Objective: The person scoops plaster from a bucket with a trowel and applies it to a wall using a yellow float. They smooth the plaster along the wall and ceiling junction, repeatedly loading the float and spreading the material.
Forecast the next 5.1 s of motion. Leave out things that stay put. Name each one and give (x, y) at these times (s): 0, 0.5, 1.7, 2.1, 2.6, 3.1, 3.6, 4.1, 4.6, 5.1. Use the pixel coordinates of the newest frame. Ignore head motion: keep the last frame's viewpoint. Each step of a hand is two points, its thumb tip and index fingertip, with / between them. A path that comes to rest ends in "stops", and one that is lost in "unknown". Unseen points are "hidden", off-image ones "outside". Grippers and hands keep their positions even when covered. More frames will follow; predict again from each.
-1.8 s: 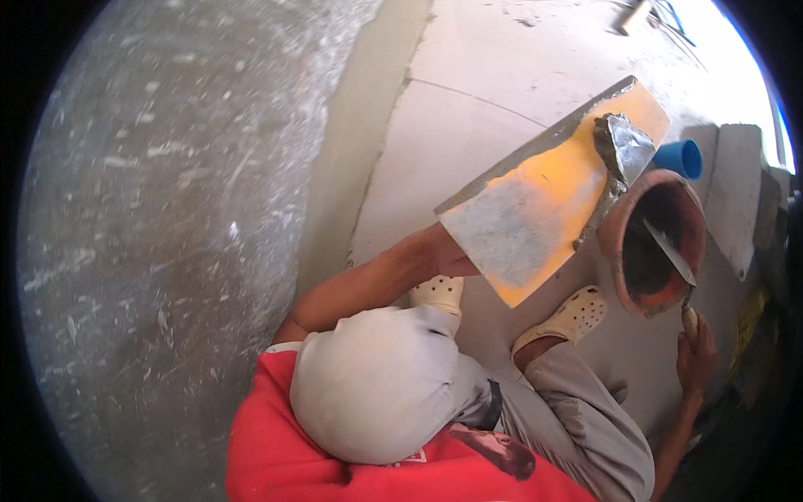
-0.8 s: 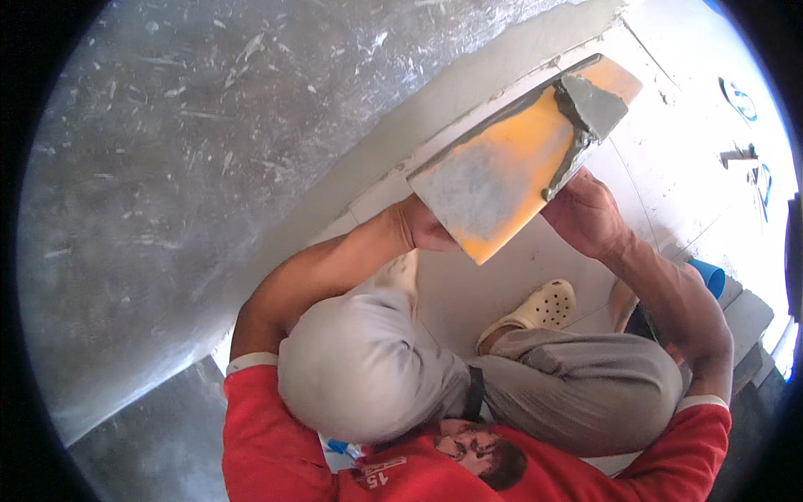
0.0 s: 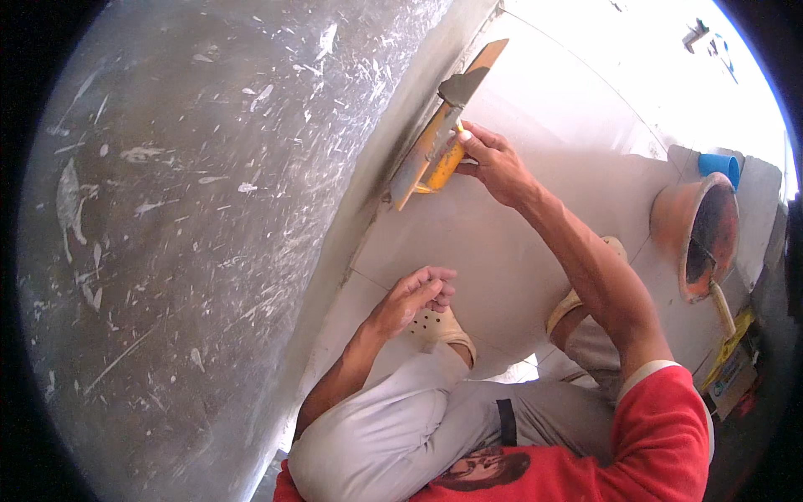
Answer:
yellow plastering float: (445, 128) (421, 119) (434, 129) (426, 125) (408, 141) (444, 108) (428, 96) (410, 127) (456, 101) (447, 72)
left hand: (433, 282)/(449, 278) (393, 289)/(407, 283) (393, 267)/(394, 261) (401, 267)/(396, 239) (407, 262)/(402, 231) (399, 262)/(398, 233) stops
right hand: (460, 134)/(448, 126) (434, 113)/(427, 118) (462, 123)/(441, 137) (449, 116)/(430, 121) (428, 151)/(408, 148) (468, 101)/(448, 113) (455, 85)/(434, 89) (434, 134)/(412, 132) (482, 95)/(461, 99) (474, 58)/(453, 65)

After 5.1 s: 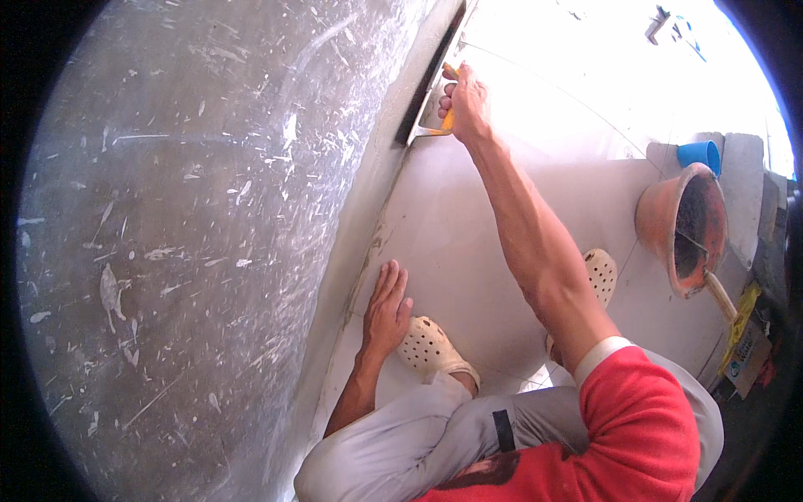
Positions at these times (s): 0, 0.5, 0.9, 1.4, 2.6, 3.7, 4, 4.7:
yellow plastering float: (438, 82) (409, 105) (457, 111) (434, 106) (464, 80) (411, 84) (491, 98) (439, 132)
right hand: (466, 64)/(442, 74) (455, 96)/(427, 110) (486, 100)/(461, 118) (464, 90)/(439, 107) (492, 74)/(465, 80) (457, 70)/(422, 89) (523, 97)/(482, 97) (459, 135)/(446, 140)

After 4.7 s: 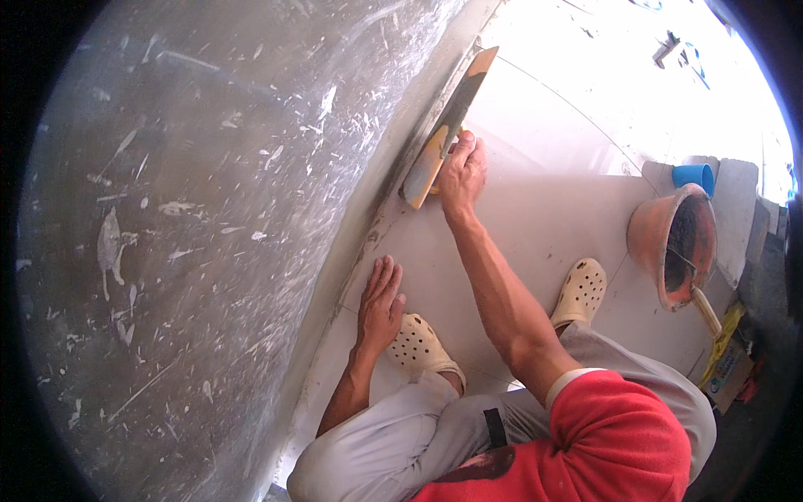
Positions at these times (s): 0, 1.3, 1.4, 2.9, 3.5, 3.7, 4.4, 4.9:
yellow plastering float: (448, 128) (428, 122) (428, 122) (471, 61) (496, 53) (507, 53) (479, 40) (466, 38)
right hand: (469, 133)/(453, 137) (443, 121)/(447, 135) (443, 121)/(447, 135) (482, 53)/(477, 62) (522, 47)/(509, 48) (524, 52)/(515, 62) (489, 27)/(493, 48) (481, 25)/(487, 42)

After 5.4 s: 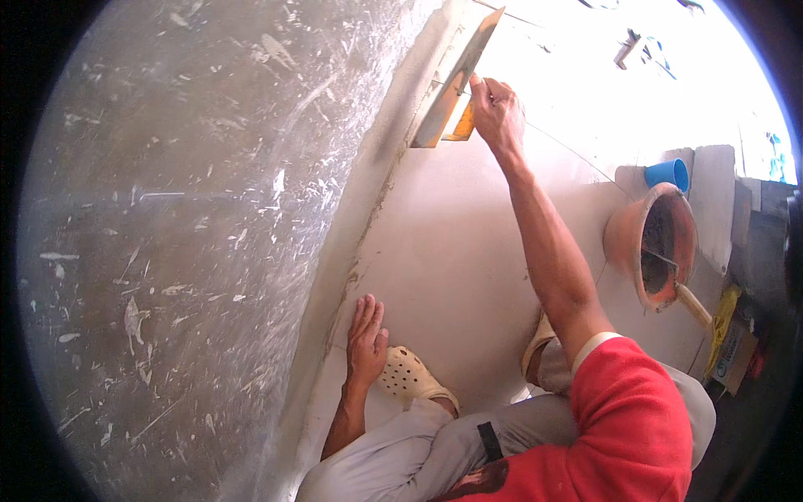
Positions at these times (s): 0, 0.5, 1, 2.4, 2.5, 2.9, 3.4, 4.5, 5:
yellow plastering float: (457, 83) (443, 77) (441, 64) (416, 122) (415, 124) (403, 144) (413, 187) (388, 218) (366, 239)
left hand: (382, 332)/(379, 304) (382, 334)/(379, 305) (383, 335)/(381, 305) (383, 331)/(380, 304) (383, 331)/(380, 303) (384, 330)/(381, 301) (385, 330)/(380, 302) (384, 339)/(380, 317) (371, 312)/(363, 294)
right hand: (470, 76)/(474, 95) (455, 66)/(462, 89) (451, 58)/(462, 83) (428, 120)/(436, 140) (426, 122)/(436, 141) (417, 144)/(421, 149) (434, 194)/(426, 190) (398, 221)/(403, 221) (378, 238)/(384, 238)

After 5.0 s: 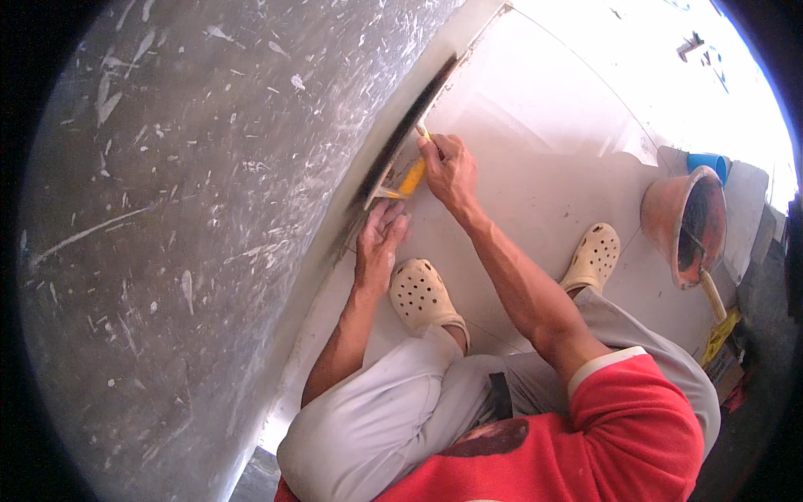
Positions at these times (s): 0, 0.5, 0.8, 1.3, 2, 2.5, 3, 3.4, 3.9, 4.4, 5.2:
yellow plastering float: (409, 141) (382, 151) (413, 151) (445, 113) (433, 104) (485, 85) (466, 58) (449, 61) (535, 122) (412, 177) (392, 186)
left hand: (401, 218)/(392, 202) (363, 224)/(379, 206) (387, 225)/(387, 202) (433, 190)/(436, 185) (417, 214)/(418, 206) (415, 221)/(415, 212) (408, 223)/(410, 213) (418, 219)/(419, 208) (475, 259)/(472, 237) (407, 319)/(396, 308) (376, 229)/(379, 227)
right hand: (423, 140)/(428, 145) (393, 167)/(396, 160) (419, 173)/(418, 160) (456, 114)/(457, 118) (444, 103)/(446, 111) (496, 89)/(497, 97) (478, 54)/(483, 73) (484, 55)/(482, 64) (549, 117)/(536, 118) (416, 183)/(415, 183) (393, 190)/(406, 189)

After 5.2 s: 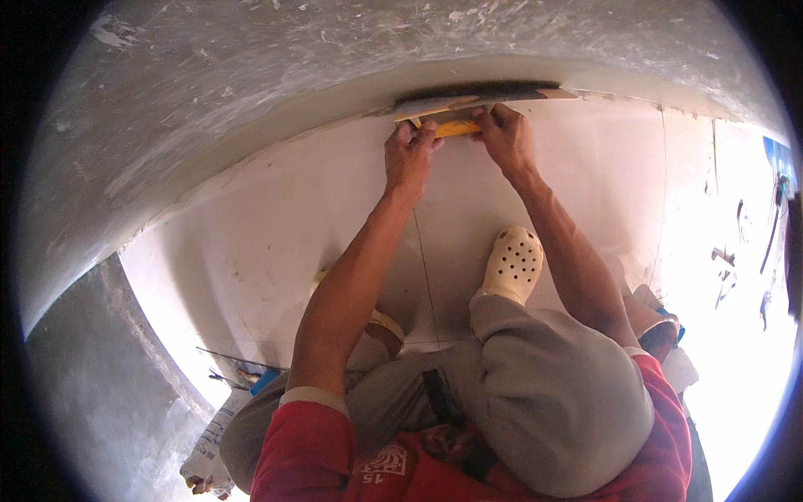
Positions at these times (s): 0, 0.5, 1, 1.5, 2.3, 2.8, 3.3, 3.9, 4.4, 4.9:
yellow plastering float: (477, 105) (483, 99) (513, 95) (512, 107) (516, 79) (546, 81) (512, 116) (508, 98) (533, 83) (581, 121)
left hand: (433, 120)/(430, 123) (441, 115)/(437, 117) (450, 127)/(437, 115) (471, 122)/(467, 121) (470, 90)/(470, 97) (506, 108)/(493, 94) (470, 131)/(463, 129) (467, 113)/(465, 112) (484, 100)/(478, 98) (510, 147)/(503, 130)
right hand: (475, 109)/(480, 119) (489, 101)/(484, 111) (538, 105)/(521, 103) (517, 116)/(514, 118) (525, 84)/(520, 103) (606, 99)/(581, 97) (514, 125)/(512, 130) (513, 106)/(511, 113) (547, 91)/(537, 103) (604, 137)/(585, 116)

